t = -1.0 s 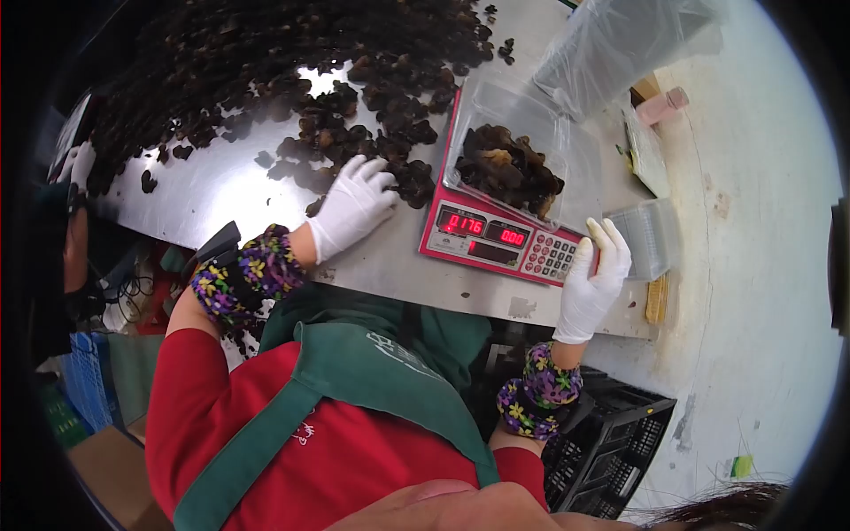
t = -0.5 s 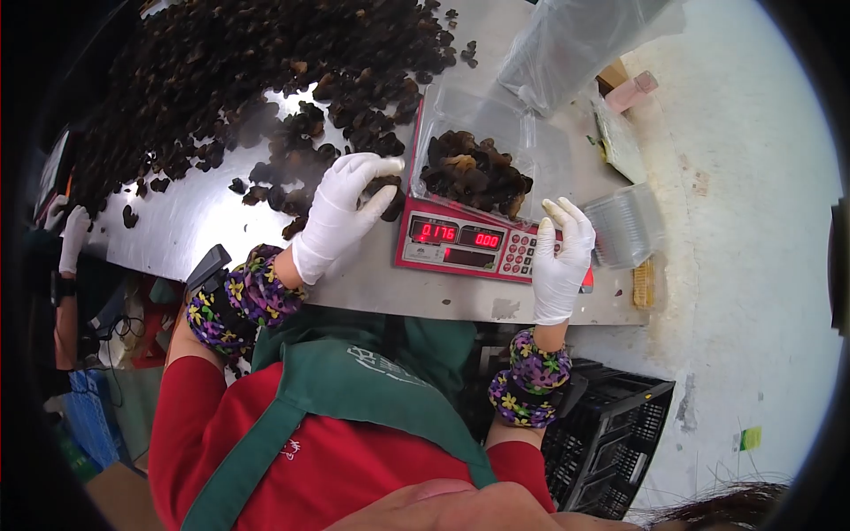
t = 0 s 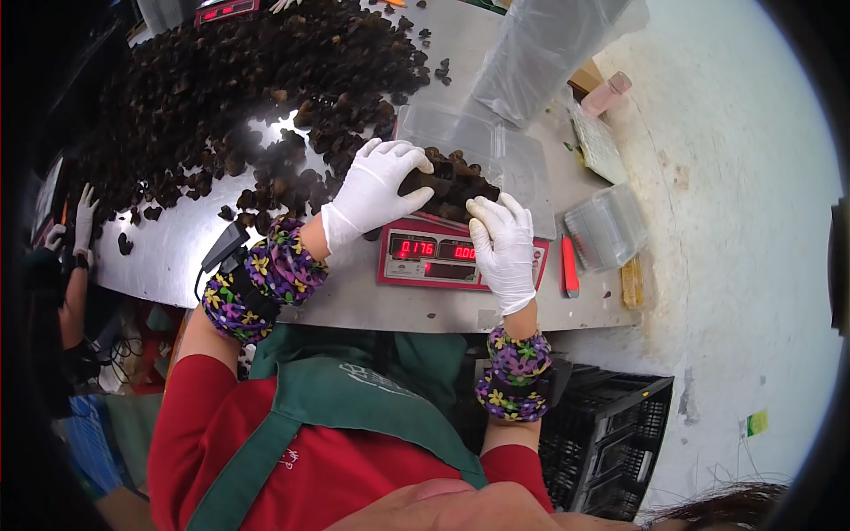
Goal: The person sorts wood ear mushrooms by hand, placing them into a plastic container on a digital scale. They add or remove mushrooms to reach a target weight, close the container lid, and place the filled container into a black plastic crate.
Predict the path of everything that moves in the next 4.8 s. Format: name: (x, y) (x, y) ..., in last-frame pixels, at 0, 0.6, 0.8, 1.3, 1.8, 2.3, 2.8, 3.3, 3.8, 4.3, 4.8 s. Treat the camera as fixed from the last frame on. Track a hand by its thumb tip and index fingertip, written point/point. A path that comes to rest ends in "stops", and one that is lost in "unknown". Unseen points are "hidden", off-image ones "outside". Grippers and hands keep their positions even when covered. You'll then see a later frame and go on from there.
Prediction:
brown wood ear mushroom: hidden hidden (418, 159) (418, 131) (328, 155) (360, 165) (475, 162) (484, 158) (323, 205) (367, 227) (367, 216)
left hand: (419, 196)/(428, 165) (374, 178)/(383, 165) (411, 156)/(423, 145) (413, 121)/(414, 124) (328, 128)/(342, 135) (369, 137)/(375, 141) (432, 151)/(442, 122) (475, 172)/(480, 121) (342, 173)/(356, 161) (389, 187)/(390, 189) (384, 161)/(395, 183)

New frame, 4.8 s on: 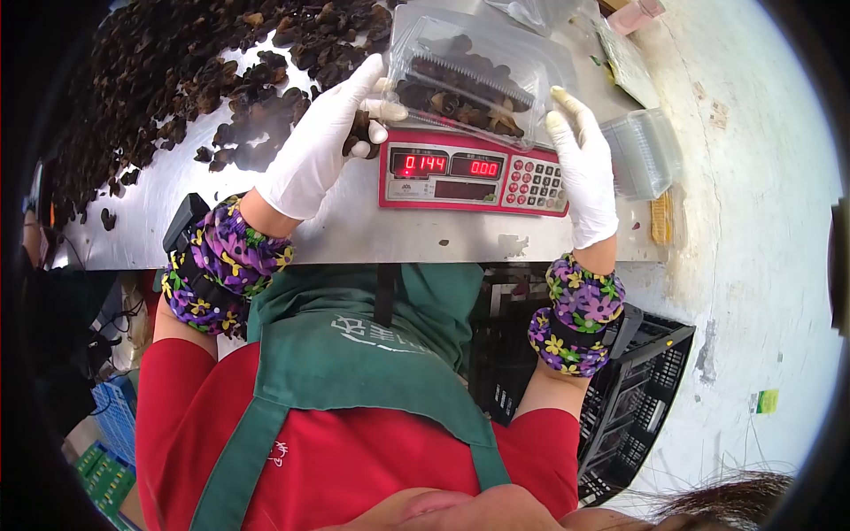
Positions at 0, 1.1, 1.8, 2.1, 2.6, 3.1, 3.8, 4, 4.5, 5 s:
clear plastic clamshell container: (467, 80) (447, 58) (447, 58) (447, 58) (447, 58) (447, 58) (447, 58) (447, 58) (447, 58) (464, 56)
brown wood ear mushroom: (359, 130) (493, 82) (483, 112) (463, 108) (459, 105) (472, 113) (532, 104) (498, 90) hidden hidden
left hand: (375, 58)/(393, 87) (458, 105)/(461, 80) (448, 119)/(449, 100) (445, 130)/(442, 116) (442, 133)/(437, 119) (432, 105)/(438, 116) (210, 274)/(211, 267) (225, 204)/(232, 189) (332, 81)/(341, 85) (384, 68)/(389, 82)
right hand: (541, 118)/(549, 94) (510, 107)/(523, 98) (468, 122)/(482, 102) (461, 138)/(472, 119) (452, 141)/(464, 121) (489, 123)/(486, 109) (536, 99)/(545, 88) (504, 118)/(507, 96) (602, 81)/(579, 77) (596, 34)/(555, 28)

